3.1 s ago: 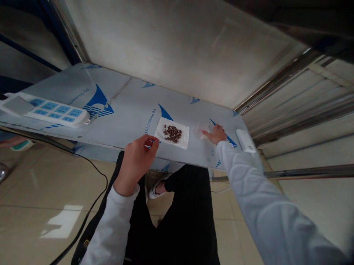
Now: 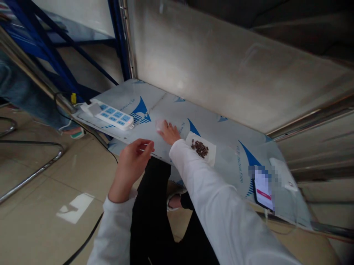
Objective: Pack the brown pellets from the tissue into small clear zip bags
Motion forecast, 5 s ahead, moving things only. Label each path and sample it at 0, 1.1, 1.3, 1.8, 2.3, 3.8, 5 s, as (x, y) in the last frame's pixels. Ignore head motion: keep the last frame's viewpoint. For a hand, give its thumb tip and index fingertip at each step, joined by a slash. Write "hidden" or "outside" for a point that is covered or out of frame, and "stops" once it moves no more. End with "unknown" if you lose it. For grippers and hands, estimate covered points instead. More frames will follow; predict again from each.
small clear zip bag: hidden hidden hidden hidden (160, 128) (201, 201) (193, 190)
left hand: (155, 142)/(153, 144) (166, 146)/(165, 142) (158, 151)/(159, 154) (169, 129)/(157, 127) (164, 130)/(159, 127) (208, 185)/(203, 184) (187, 176)/(182, 177)
right hand: (160, 128)/(162, 119) (205, 129)/(200, 125) (171, 129)/(170, 126) (199, 205)/(189, 194) (209, 222)/(196, 210) (206, 193)/(204, 180) (209, 198)/(200, 197)

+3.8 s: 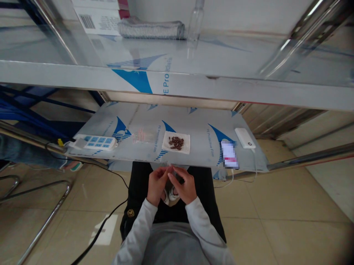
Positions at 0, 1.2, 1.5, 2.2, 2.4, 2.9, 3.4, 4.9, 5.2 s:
small clear zip bag: (169, 180) (163, 176) (164, 179) (173, 169) (166, 171) (163, 170) (169, 157) (166, 161) (167, 162)
left hand: (171, 169)/(171, 169) (154, 168)/(157, 170) (160, 172)/(158, 180) (179, 170)/(175, 165) (174, 169)/(170, 167) (170, 167)/(166, 164) (175, 155)/(172, 151) (172, 159)/(168, 155) (173, 159)/(170, 156)
right hand: (170, 175)/(169, 166) (173, 177)/(168, 178) (168, 183)/(166, 174) (178, 160)/(176, 159) (183, 147)/(181, 143) (181, 142)/(178, 141) (178, 141)/(178, 140) (180, 148)/(178, 147) (180, 147)/(179, 146)

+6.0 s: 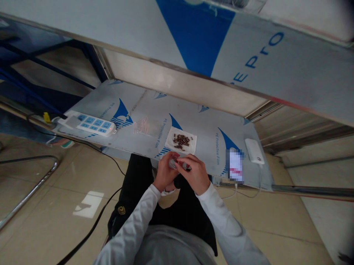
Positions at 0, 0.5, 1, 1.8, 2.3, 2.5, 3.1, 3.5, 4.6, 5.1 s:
small clear zip bag: (174, 163) (171, 163) (177, 163) (186, 174) (185, 181) (185, 183) (187, 184) (187, 186) (193, 186) (199, 184)
left hand: (180, 165)/(179, 158) (178, 161)/(176, 157) (181, 163)/(179, 158) (174, 163)/(174, 162) (178, 167)/(177, 165) (176, 166)/(176, 166) (180, 168)/(179, 168) (182, 171)/(181, 173) (183, 173)/(179, 176) (185, 172)/(187, 174)
right hand: (177, 163)/(175, 161) (187, 150)/(186, 148) (183, 158)/(182, 157) (190, 168)/(190, 155) (182, 169)/(180, 168) (184, 170)/(181, 167) (187, 171)/(186, 172) (188, 173)/(189, 177) (187, 177)/(186, 174) (194, 176)/(190, 172)

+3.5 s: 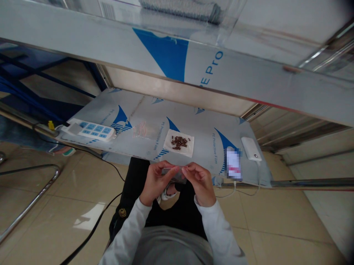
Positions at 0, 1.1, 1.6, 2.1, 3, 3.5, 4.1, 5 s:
small clear zip bag: (177, 174) (180, 177) (185, 179) (197, 163) (211, 145) stops
small clear zip bag: hidden hidden hidden hidden (143, 132) (147, 134) (166, 164) (170, 181)
left hand: (178, 169)/(177, 171) (180, 170)/(176, 174) (181, 170)/(184, 172) (180, 166)/(178, 173) (149, 133)/(144, 133) (152, 137)/(151, 137) (167, 165)/(166, 165) (178, 186)/(177, 172)
right hand: (183, 170)/(184, 174) (184, 174)/(182, 172) (190, 173)/(187, 171) unknown

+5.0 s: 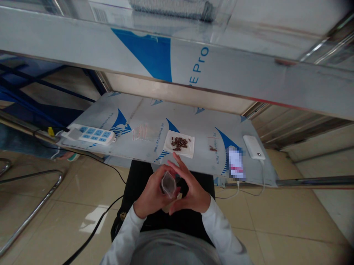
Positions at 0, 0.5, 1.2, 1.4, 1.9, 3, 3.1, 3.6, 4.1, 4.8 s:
small clear zip bag: (169, 184) (173, 184) (164, 182) (162, 181) (161, 179) (163, 174) (163, 173) (157, 173) (158, 172) (161, 174)
left hand: (178, 189)/(176, 174) (175, 189)/(180, 176) (173, 182)/(170, 178) (170, 181)/(168, 177) (170, 180)/(168, 177) (172, 173)/(169, 169) (172, 173)/(168, 169) (167, 171)/(162, 168) (167, 170)/(163, 168) (168, 178)/(167, 171)
right hand: (167, 206)/(169, 165) (173, 186)/(171, 180) (185, 146)/(181, 143) (184, 145)/(181, 143) (184, 146)/(182, 146) (165, 180)/(165, 174) (167, 174)/(167, 169) (180, 150)/(178, 150) (183, 149)/(182, 149) (159, 182)/(158, 176)

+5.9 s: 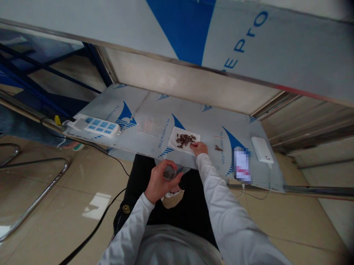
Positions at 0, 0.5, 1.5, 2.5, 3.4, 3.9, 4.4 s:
small clear zip bag: (170, 173) (172, 171) (183, 172) (182, 178) (183, 183) (184, 180) (184, 183)
left hand: (180, 173)/(175, 170) (181, 174)/(176, 169) (178, 171)/(177, 170) (181, 175)/(180, 174) (185, 178)/(184, 179) (181, 175)/(178, 180) (184, 175)/(178, 179)
right hand: (190, 145)/(191, 146) (183, 163)/(184, 162) (191, 177)/(192, 162) (189, 177)/(187, 175) (188, 179)/(186, 181) (192, 177)/(189, 179) (189, 178)/(187, 177)

